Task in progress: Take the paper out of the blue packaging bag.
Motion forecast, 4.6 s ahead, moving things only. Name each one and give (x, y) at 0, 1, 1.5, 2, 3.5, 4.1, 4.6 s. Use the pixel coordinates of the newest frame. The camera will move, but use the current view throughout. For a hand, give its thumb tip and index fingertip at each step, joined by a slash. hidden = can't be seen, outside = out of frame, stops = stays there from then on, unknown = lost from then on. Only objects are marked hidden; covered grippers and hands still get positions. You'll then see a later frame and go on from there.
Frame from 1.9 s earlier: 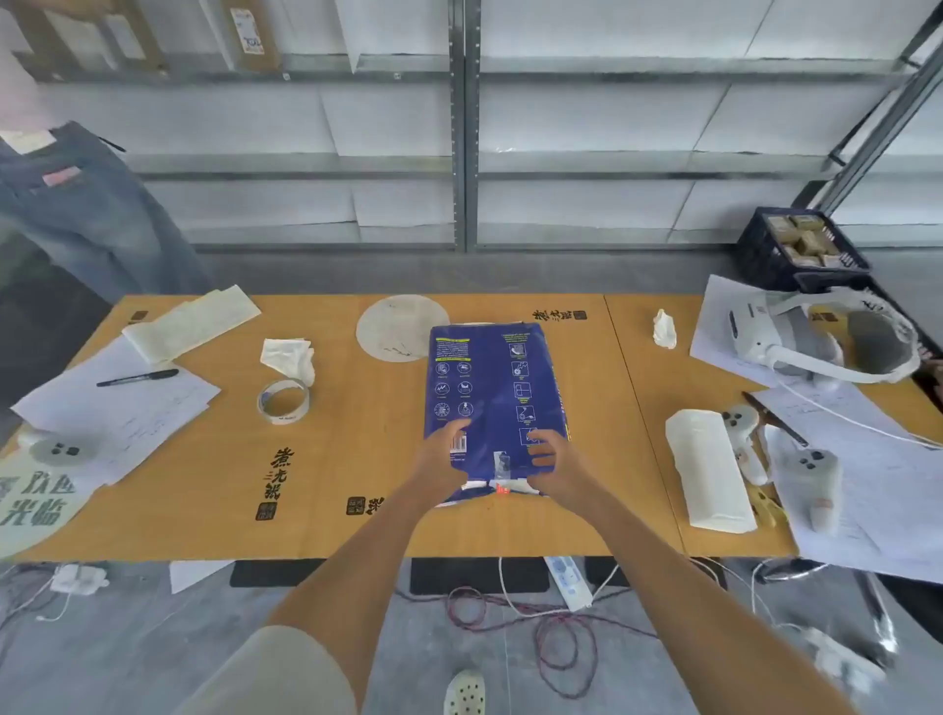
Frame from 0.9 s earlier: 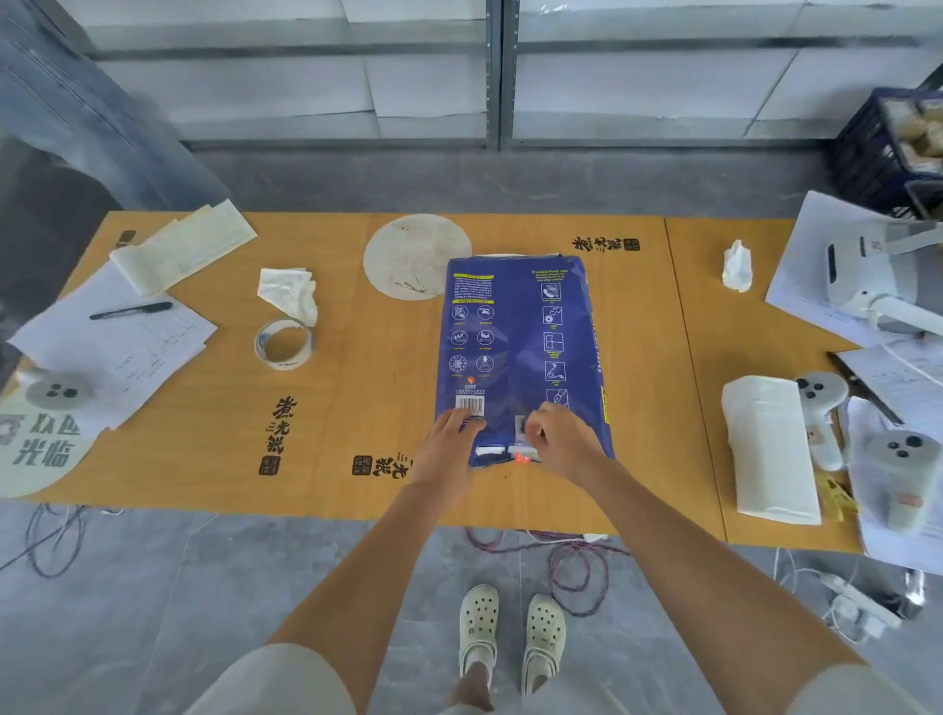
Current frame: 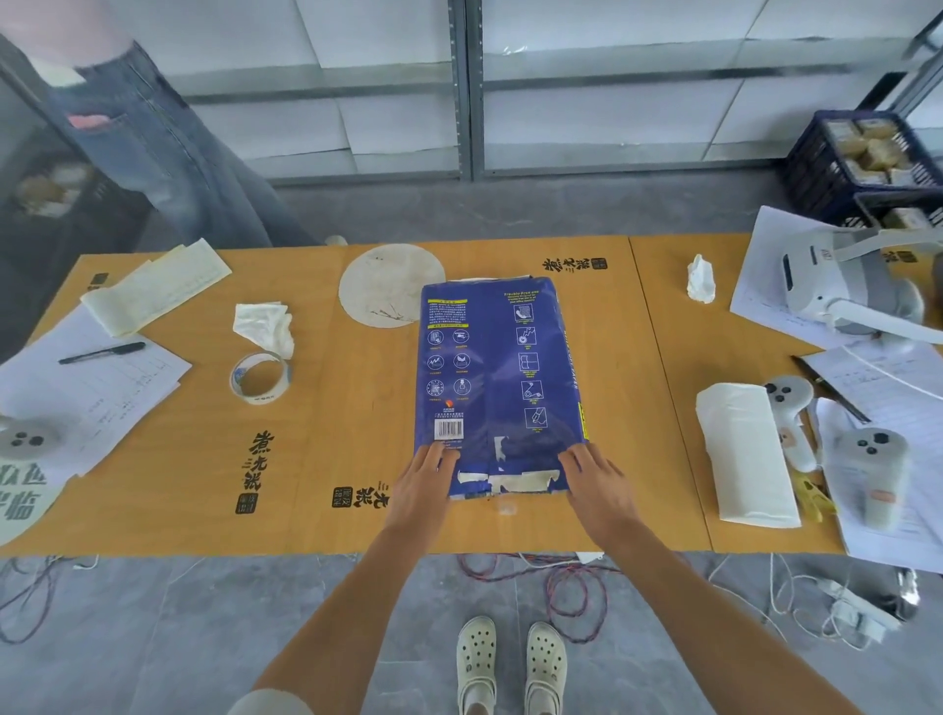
blue paper packaging bag: (495, 383) (494, 367) (494, 361) (495, 363) (503, 369) stops
left hand: (449, 479)/(457, 445) (400, 442)/(396, 441) (406, 439)/(397, 439) (419, 450)/(422, 446) (442, 451)/(439, 463) stops
right hand: (581, 526)/(566, 483) (604, 444)/(609, 441) (590, 444)/(598, 447) (585, 442)/(578, 438) (569, 451)/(571, 461) (566, 453)/(568, 464) (558, 455)/(560, 464)

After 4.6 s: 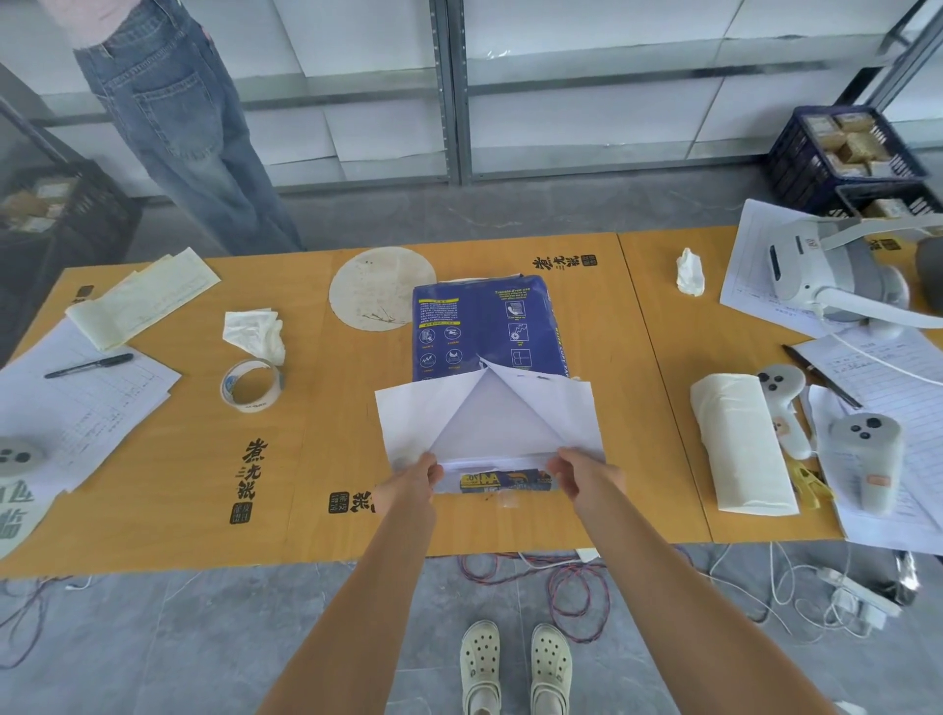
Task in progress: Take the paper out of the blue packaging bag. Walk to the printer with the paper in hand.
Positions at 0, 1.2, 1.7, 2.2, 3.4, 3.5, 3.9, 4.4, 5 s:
stack of white paper: (494, 427) (502, 466) (502, 484) (506, 500) outside outside outside outside hidden
left hand: (437, 452)/(435, 466) (432, 521)/(430, 534) (431, 542)/(428, 511) (424, 556)/(430, 514) outside outside outside unknown
right hand: (555, 451)/(557, 461) (575, 526)/(580, 530) (583, 528)/(579, 501) (582, 539)/(579, 514) outside outside outside outside unknown

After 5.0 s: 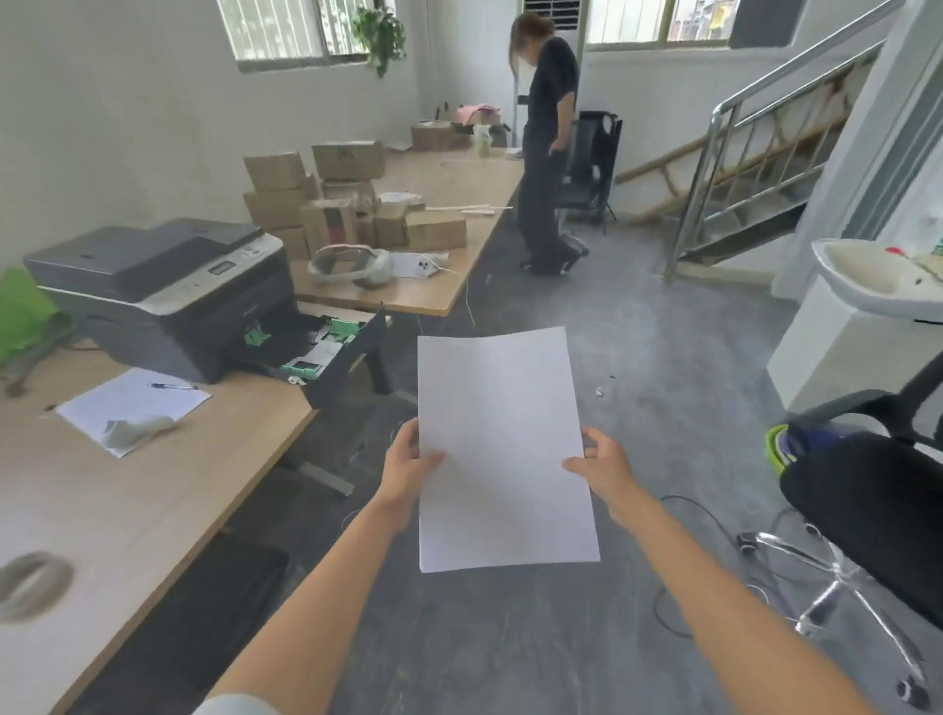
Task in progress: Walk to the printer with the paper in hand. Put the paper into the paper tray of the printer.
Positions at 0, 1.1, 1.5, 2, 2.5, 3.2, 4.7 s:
stack of white paper: (502, 448) (283, 319) (200, 341) (184, 366) (179, 378) (185, 376) (179, 382)
left hand: (442, 451)/(439, 421) (247, 338)/(233, 323) (174, 369)/(163, 358) (164, 402)/(162, 396) (167, 414)/(166, 411) (108, 402)/(127, 395) (103, 416)/(110, 411)
right hand: (566, 467)/(563, 437) (328, 315)/(320, 304) (247, 330)/(241, 328) (219, 340)/(216, 344) (226, 353)/(217, 359) (200, 340)/(194, 339) (225, 349)/(221, 337)

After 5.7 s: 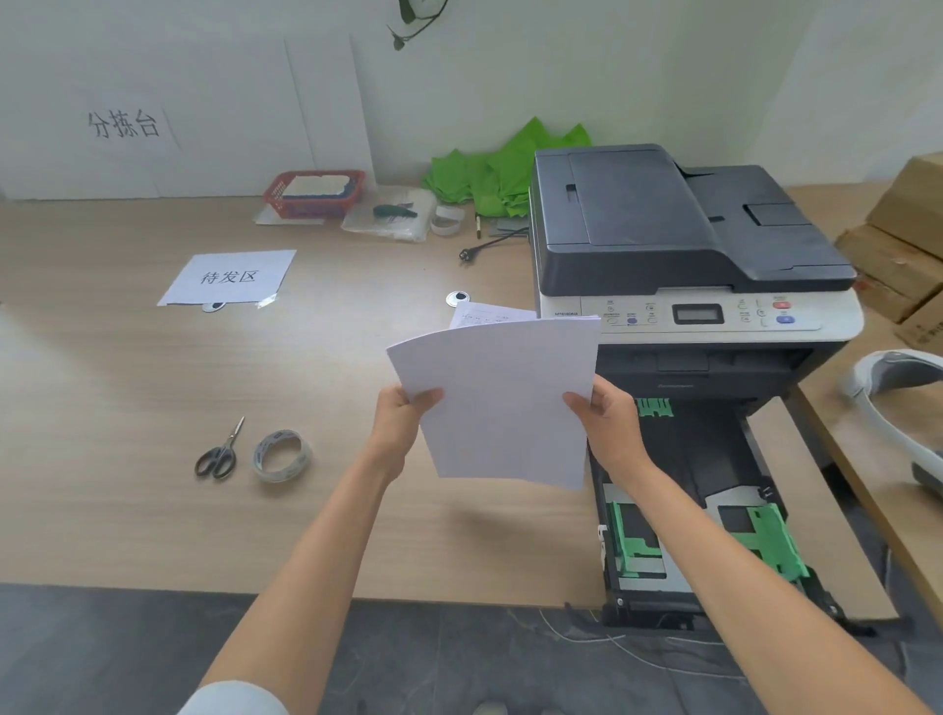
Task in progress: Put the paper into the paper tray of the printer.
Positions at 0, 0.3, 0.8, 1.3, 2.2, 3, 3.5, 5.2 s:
stack of white paper: (502, 401) (501, 423) (505, 406) (574, 394) (719, 489) (704, 520) (682, 488) (696, 491)
left hand: (439, 393)/(450, 388) (448, 425)/(458, 420) (447, 434)/(449, 420) (489, 419)/(513, 406) (646, 486)/(655, 464) (639, 505)/(642, 486) (624, 476)/(620, 461) (627, 531)/(623, 505)
right hand: (566, 395)/(553, 381) (562, 427)/(549, 414) (573, 424)/(558, 419) (653, 424)/(652, 436) (809, 494)/(798, 479) (777, 510)/(770, 488) (752, 485)/(747, 466) outside

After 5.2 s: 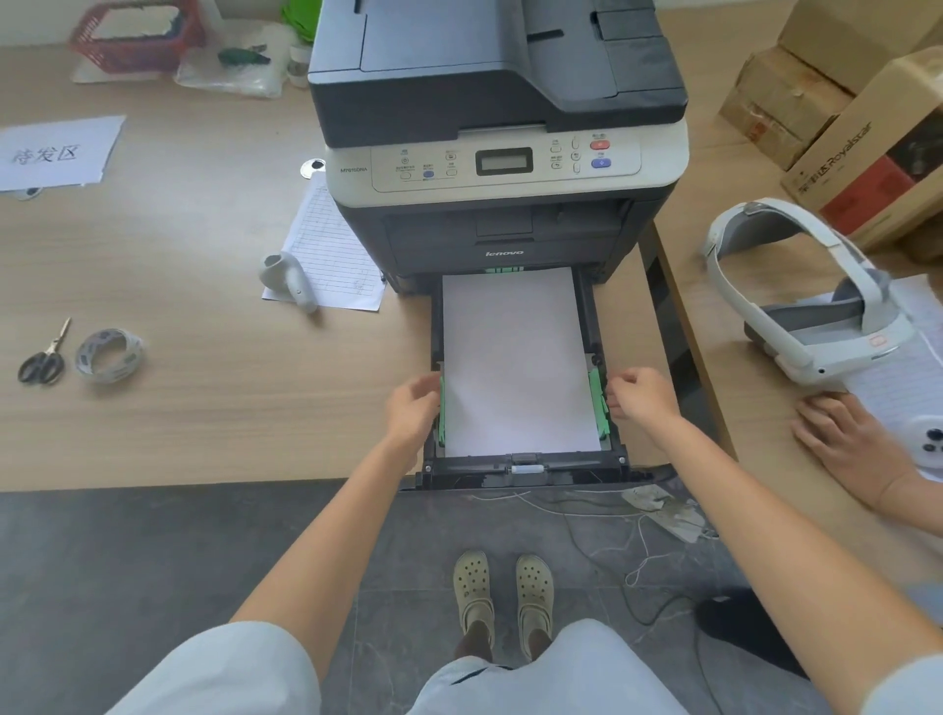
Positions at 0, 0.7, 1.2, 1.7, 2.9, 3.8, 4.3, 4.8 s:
black printer paper tray: (522, 386) (522, 386) (522, 386) (522, 386) (521, 384) (512, 325) (509, 297) (503, 280)
left hand: (432, 405)/(440, 380) (443, 399)/(434, 375) (441, 404)/(441, 377) (375, 446)/(397, 426) (437, 487)/(384, 471) (436, 378)/(386, 367) (431, 312)/(393, 305) (429, 282)/(393, 278)

